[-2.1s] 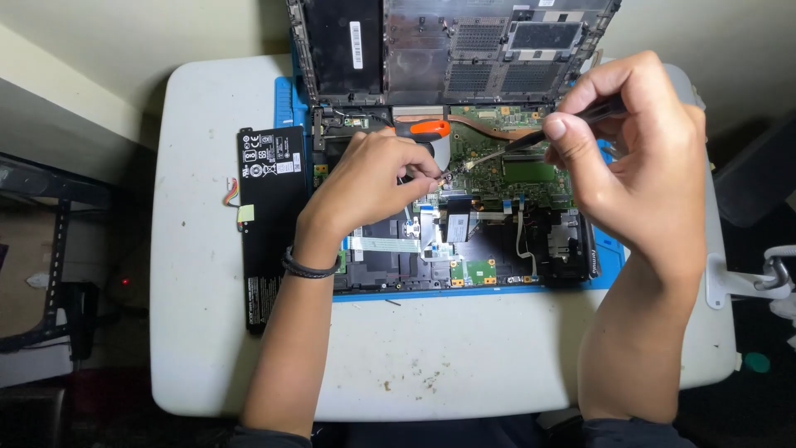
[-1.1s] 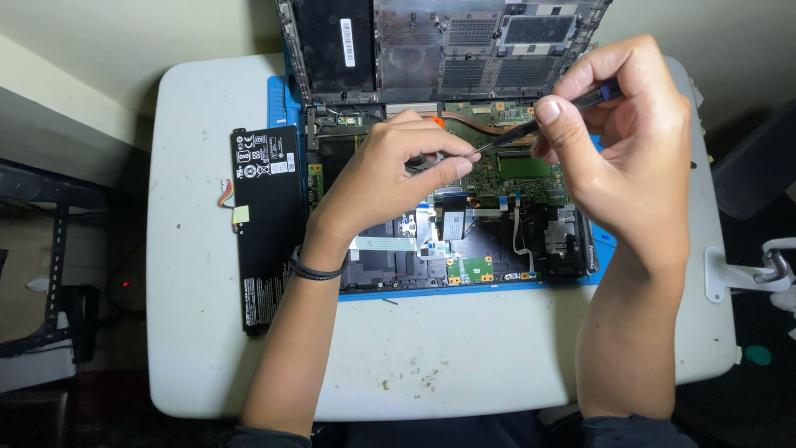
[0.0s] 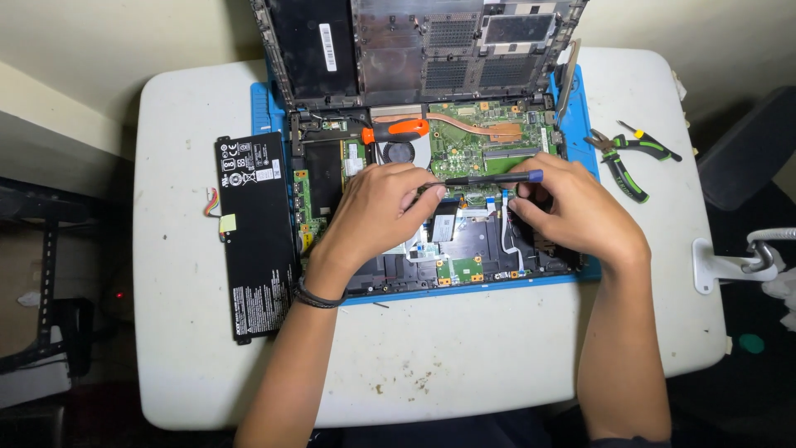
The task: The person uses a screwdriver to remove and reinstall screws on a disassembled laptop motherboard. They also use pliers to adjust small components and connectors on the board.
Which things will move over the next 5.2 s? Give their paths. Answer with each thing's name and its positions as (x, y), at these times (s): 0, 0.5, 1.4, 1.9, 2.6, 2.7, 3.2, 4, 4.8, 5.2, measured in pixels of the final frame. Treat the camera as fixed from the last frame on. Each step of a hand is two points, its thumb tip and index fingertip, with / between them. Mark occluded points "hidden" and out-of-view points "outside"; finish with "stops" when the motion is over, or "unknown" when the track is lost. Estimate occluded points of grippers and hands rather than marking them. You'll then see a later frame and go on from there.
black precision screwdriver with blue cap: (479, 180) (472, 180) (464, 175) (464, 174) (454, 165) (450, 159) (447, 158) (451, 162) (493, 173) (597, 144)
left hand: (435, 187)/(435, 201) (429, 189)/(429, 202) (418, 184)/(419, 199) (418, 184)/(418, 199) (410, 177)/(411, 191) (406, 174)/(406, 190) (402, 172)/(396, 197) (405, 177)/(406, 194) (436, 185)/(461, 176) (467, 203)/(471, 146)
right hand: (516, 199)/(512, 189) (491, 202)/(506, 190) (497, 212)/(490, 202) (495, 215)/(496, 208) (490, 211)/(508, 213) (490, 212)/(512, 214) (490, 213)/(508, 217) (541, 171)/(543, 168) (519, 176)/(520, 147) (669, 125)/(646, 127)

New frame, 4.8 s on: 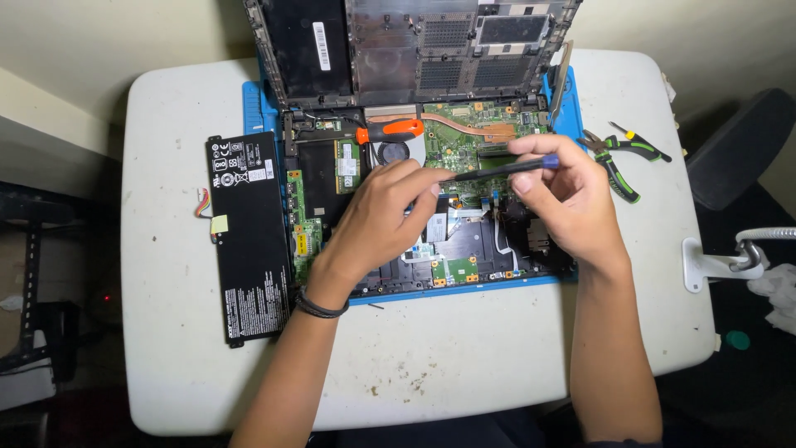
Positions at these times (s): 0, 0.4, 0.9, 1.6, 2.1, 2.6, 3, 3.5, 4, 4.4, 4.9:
black precision screwdriver with blue cap: (489, 173) (592, 144) (608, 66) (599, 66) (586, 55) (572, 52) (582, 51) (586, 47) (600, 62) (588, 68) (592, 75)
left hand: (432, 184)/(457, 176) (463, 203)/(467, 146) (455, 216)/(458, 185) stops
right hand: (515, 176)/(516, 147) (664, 125)/(640, 128) (655, 31)/(642, 51) (639, 35)/(628, 55) (623, 20)/(633, 10) (609, 9)/(605, 6) outside outside (656, 12)/(661, 33) (620, 24)/(635, 33) (628, 60)/(628, 47)

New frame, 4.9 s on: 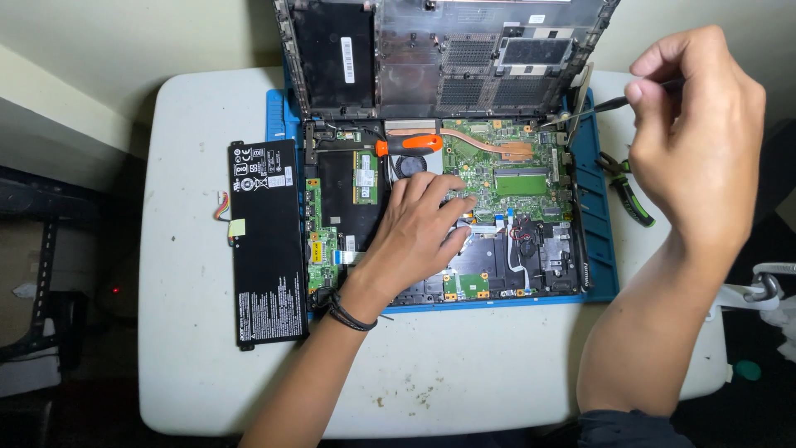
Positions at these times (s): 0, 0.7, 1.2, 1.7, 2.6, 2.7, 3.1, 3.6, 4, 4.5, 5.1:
black precision screwdriver with blue cap: (614, 103) (617, 105) (619, 105) (634, 102) (592, 132) (589, 136) (550, 151) (546, 157) (527, 165) (563, 138) (565, 138)
left hand: (467, 228)/(473, 203) (466, 228)/(472, 203) (466, 228)/(472, 203) (466, 227)/(472, 204) (449, 188)/(452, 187) (447, 186)/(452, 180) (463, 192)/(460, 196) (476, 206)/(467, 189) (455, 193)/(453, 182) (407, 174)/(394, 124) (391, 171)/(400, 150)
right hand: (651, 90)/(652, 78) (666, 95)/(658, 81) (661, 105)/(654, 90) (677, 81)/(690, 78) (628, 94)/(664, 86) (620, 99)/(651, 92) (562, 120)/(585, 119) (559, 127)/(585, 124) (553, 147)/(549, 152) (590, 119)/(600, 127) (592, 113)/(605, 126)

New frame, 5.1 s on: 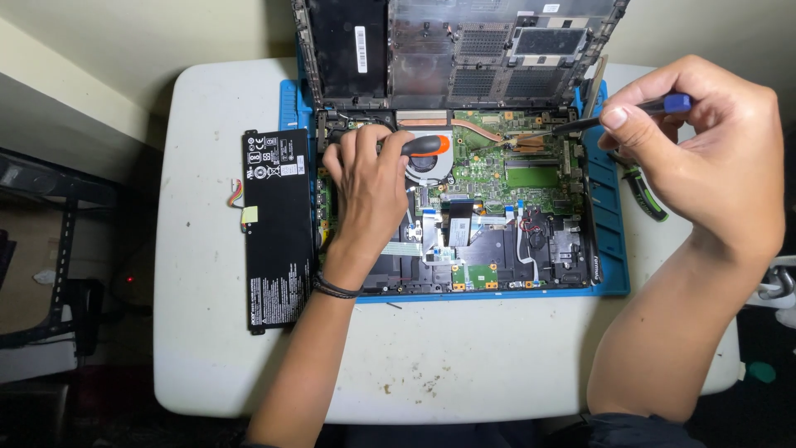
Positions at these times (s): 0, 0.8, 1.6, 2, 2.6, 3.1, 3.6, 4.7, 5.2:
black precision screwdriver with blue cap: (577, 126) (605, 107) (601, 117) (594, 120) (521, 133) (489, 110) (476, 97) stops
orange and black screwdriver: (398, 147) (390, 166) (394, 183) (383, 177) (385, 172) (382, 169) (377, 164) stops
left hand: (401, 161)/(411, 140) (403, 177)/(400, 169) (403, 195)/(421, 177) (395, 191)/(393, 183) (422, 179)/(423, 162) (385, 179)/(409, 156) (388, 169)/(405, 144) stops
right hand: (605, 100)/(618, 114) (642, 65)/(669, 85) (619, 78)/(647, 94) (611, 81)/(635, 98) (546, 98)/(565, 109) (509, 125)/(498, 100) (461, 167)/(458, 163) stops

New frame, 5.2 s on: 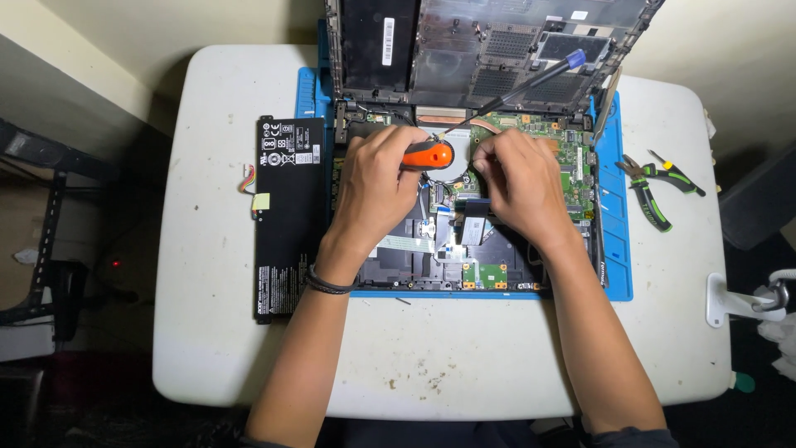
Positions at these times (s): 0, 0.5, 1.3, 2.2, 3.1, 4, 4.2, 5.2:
black precision screwdriver with blue cap: (505, 98) (513, 121) (523, 146) (514, 141) (522, 144) (515, 143) (512, 145) (497, 152)
orange and black screwdriver: (400, 157) (406, 167) (398, 159) (403, 173) (400, 170) (409, 168) (405, 166) (391, 158)
left hand: (410, 161)/(429, 143) (412, 164)/(434, 151) (410, 159)/(429, 136) (417, 179)/(417, 146) (407, 181)/(407, 167) (425, 172)/(422, 162) (423, 169)/(423, 162) (404, 163)/(390, 157)
right hand: (479, 160)/(483, 162) (514, 143)/(511, 135) (541, 154)/(524, 150) (487, 169)/(473, 150) (495, 172)/(475, 160) (493, 174)/(473, 161) (489, 173)/(470, 160) (508, 168)/(493, 161)

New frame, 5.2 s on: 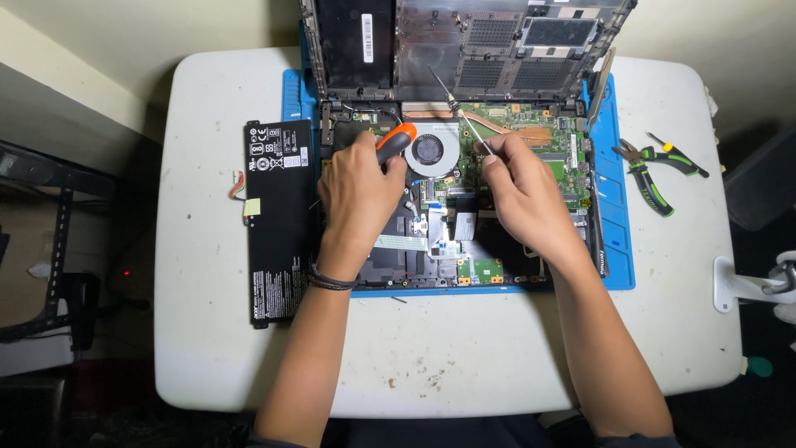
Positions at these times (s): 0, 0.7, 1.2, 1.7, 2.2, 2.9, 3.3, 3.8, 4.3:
black precision screwdriver with blue cap: (483, 144) (492, 139) (478, 130) (466, 119) (455, 82) (431, 68) (426, 73) (441, 86) (436, 84)
orange and black screwdriver: (377, 157) (359, 146) (356, 148) (359, 147) (394, 124) (388, 104) (385, 101) (363, 112) (367, 149)
left hand: (389, 162)/(377, 156) (367, 149)/(363, 148) (368, 148)/(360, 156) (375, 146)/(363, 155) (438, 112)/(451, 85) (438, 85)/(423, 95) (442, 78)/(399, 102) (383, 107)/(379, 101) (398, 150)/(378, 139)
right hand: (494, 160)/(480, 154) (517, 147)/(483, 133) (531, 137)/(475, 126) (484, 108)/(456, 110) (495, 39)/(456, 41) (438, 31)/(436, 43) (427, 38)/(421, 24) (469, 47)/(465, 48) (482, 61)/(433, 48)

